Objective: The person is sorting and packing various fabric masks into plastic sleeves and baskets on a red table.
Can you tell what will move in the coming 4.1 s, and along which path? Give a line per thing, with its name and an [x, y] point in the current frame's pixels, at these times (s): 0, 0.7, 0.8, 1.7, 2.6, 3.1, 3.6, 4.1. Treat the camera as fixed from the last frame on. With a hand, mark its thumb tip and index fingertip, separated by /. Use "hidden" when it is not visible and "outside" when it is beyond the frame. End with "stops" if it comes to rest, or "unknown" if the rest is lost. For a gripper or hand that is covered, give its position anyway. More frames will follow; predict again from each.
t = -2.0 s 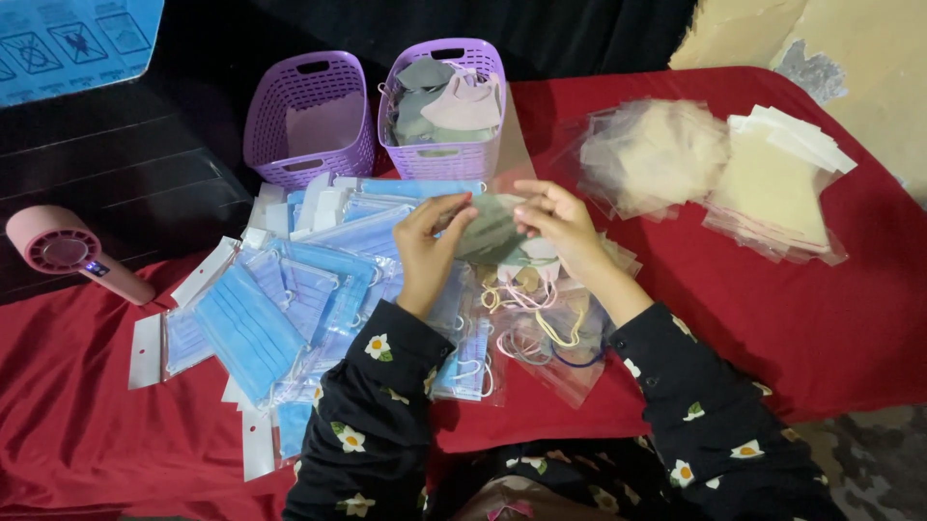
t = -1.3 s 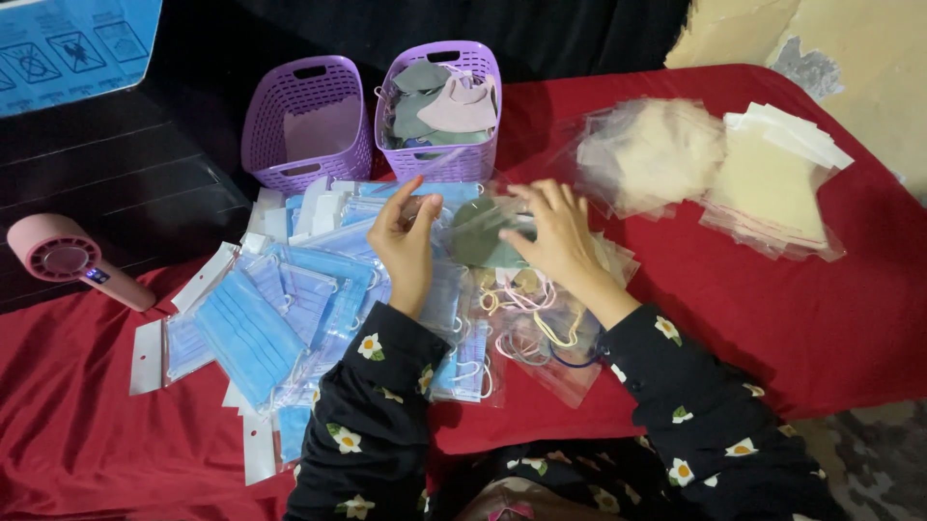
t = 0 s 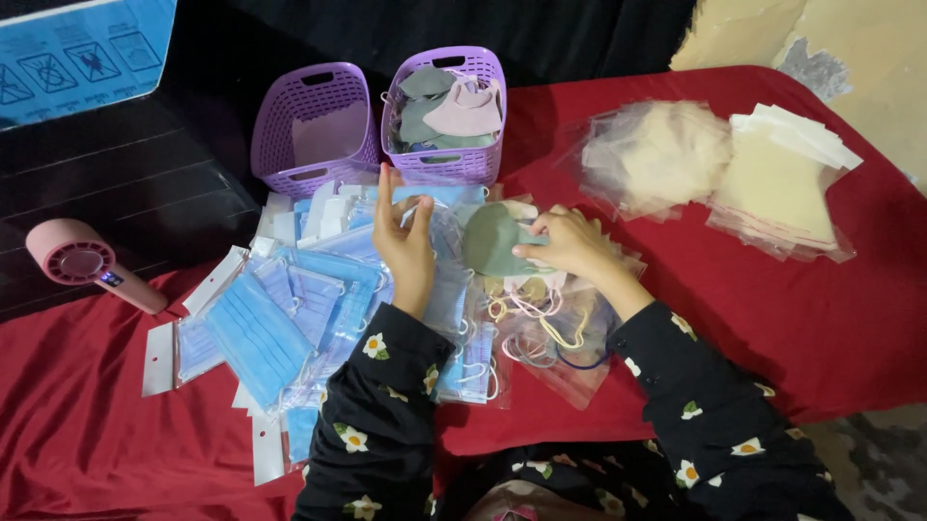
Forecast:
green fabric mask: [497, 240] [495, 251] [496, 258] [510, 200] [510, 195] [514, 191] [501, 204] [510, 202]
clear plastic sleeve: [443, 200] [448, 192] [449, 197] [482, 185] [500, 183] [504, 181] [495, 193] [506, 192]
left hand: [428, 199]/[376, 169] [426, 197]/[397, 169] [428, 197]/[400, 167] [452, 208]/[447, 177] [487, 226]/[453, 174] [501, 240]/[494, 199] [476, 223]/[446, 178] [494, 235]/[472, 191]
right hand: [517, 252]/[532, 237] [517, 245]/[514, 223] [513, 247]/[513, 229] [540, 195]/[543, 192] [512, 208]/[546, 186] [513, 207]/[530, 215] [507, 218]/[526, 233] [506, 207]/[515, 207]

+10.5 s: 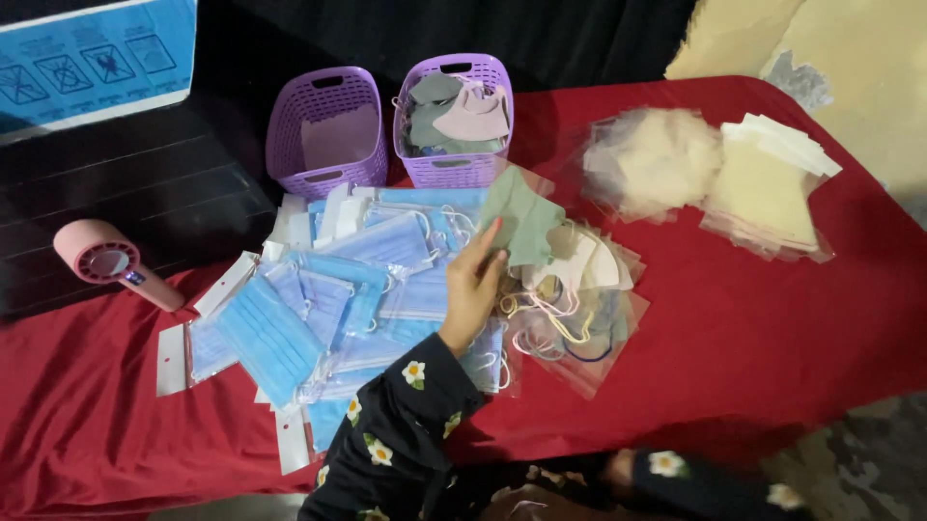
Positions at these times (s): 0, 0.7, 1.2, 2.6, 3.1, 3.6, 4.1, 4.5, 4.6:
green fabric mask: [520, 217] [496, 204] [495, 198] [506, 217] [500, 206] [482, 216] [482, 211] [475, 215] [474, 212]
clear plastic sleeve: [517, 207] [495, 195] [490, 189] [504, 205] [504, 199] [489, 213] [486, 209] [480, 214] [480, 215]
left hand: [502, 256]/[499, 219] [478, 210]/[472, 191] [568, 313]/[542, 270] [492, 228]/[463, 186] [499, 239]/[492, 227] [475, 208]/[472, 208] [505, 240]/[491, 210] [471, 211]/[465, 201] [481, 213]/[473, 204]
right hand: outside [505, 207]/[510, 211] [508, 206]/[509, 207] [517, 218]/[522, 223] [515, 210]/[514, 200] [508, 220]/[498, 205] [516, 212]/[503, 189] [506, 214]/[489, 201] [509, 214]/[495, 201]

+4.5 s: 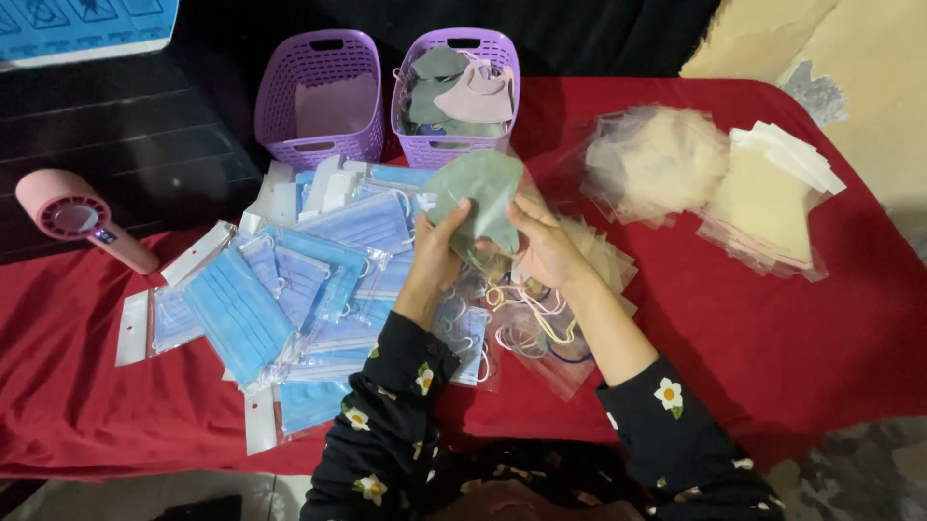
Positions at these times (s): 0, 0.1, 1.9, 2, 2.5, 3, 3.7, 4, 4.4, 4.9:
green fabric mask: [477, 197] [476, 194] [551, 241] stops
clear plastic sleeve: [481, 197] [481, 197] [544, 242] stops
pale pink fabric mask: [475, 95] [475, 95] [475, 95] [475, 95] [475, 95] [475, 95] [475, 95] [476, 87] [492, 44] [519, 241]
clear plastic sleeve: hidden hidden hidden hidden [623, 159] [623, 159] [609, 159] [604, 160] [600, 162] [584, 163]
left hand: [473, 192]/[468, 181] [483, 196]/[476, 185] [526, 234]/[510, 174] [538, 204]/[511, 186] [474, 124]/[462, 114] [479, 120]/[467, 110] [477, 126]/[466, 116] [485, 124]/[475, 115] [466, 92]/[480, 56] [492, 233]/[507, 212]
right hand: [509, 199]/[492, 183] [512, 199]/[498, 184] outside outside [610, 176]/[622, 171] [614, 195]/[621, 180] [588, 206]/[573, 196] [588, 206]/[573, 194] [584, 202]/[574, 189] [588, 194]/[586, 174]

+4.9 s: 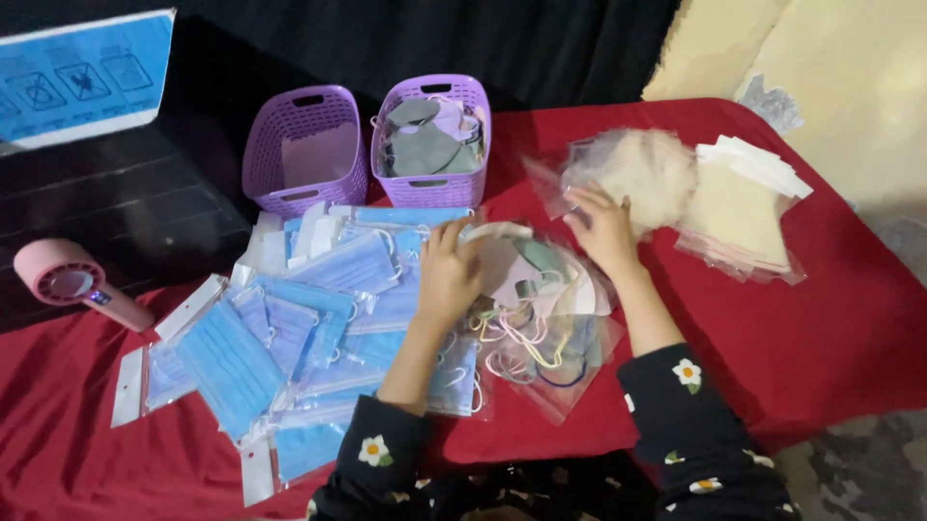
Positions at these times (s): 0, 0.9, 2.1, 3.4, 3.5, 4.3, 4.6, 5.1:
pale pink fabric mask: [504, 266] [505, 272] [505, 272] [501, 276] [501, 263] [496, 260] [500, 237] [502, 232]
clear plastic sleeve: [562, 185] [533, 192] [488, 253] [411, 203] [392, 185] [381, 168] [413, 171] [423, 194]
left hand: [478, 260]/[490, 239] [479, 237]/[477, 227] [455, 246]/[443, 217] [416, 217]/[409, 211] [405, 213]/[397, 209] [386, 206]/[378, 212] [402, 205]/[395, 209] [410, 205]/[405, 208]
right hand: [569, 214]/[565, 195] [552, 207]/[566, 169] [526, 238]/[525, 228] [511, 270]/[523, 246] [515, 258]/[522, 240] [512, 236]/[515, 209] [532, 210]/[538, 206] [535, 209]/[548, 204]

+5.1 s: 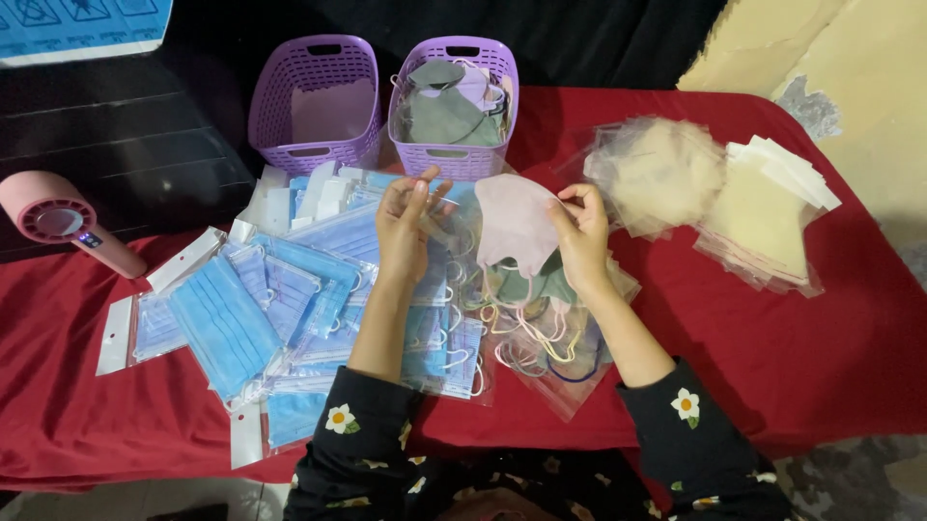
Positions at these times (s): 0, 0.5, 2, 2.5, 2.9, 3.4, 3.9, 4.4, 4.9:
pale pink fabric mask: [516, 220] [510, 232] [480, 215] [484, 206] [487, 211] [488, 194] stops
clear plastic sleeve: [437, 171] [442, 179] [461, 198] [469, 192] [476, 195] [488, 184] [493, 181] [486, 180] [495, 183]
left hand: [423, 181]/[417, 183] [420, 182]/[415, 185] [461, 205]/[428, 155] [458, 204]/[418, 152] [461, 208]/[429, 156] [478, 212]/[455, 162] [474, 210]/[473, 185] [450, 203]/[456, 208] [447, 194]/[471, 221]
right hand: [552, 199]/[567, 195] [540, 208]/[553, 196] [510, 224]/[513, 240] [511, 221]/[508, 220] [511, 220]/[504, 219] [516, 212]/[517, 213] [521, 221]/[511, 190] [523, 220]/[517, 197] [518, 221]/[514, 205]

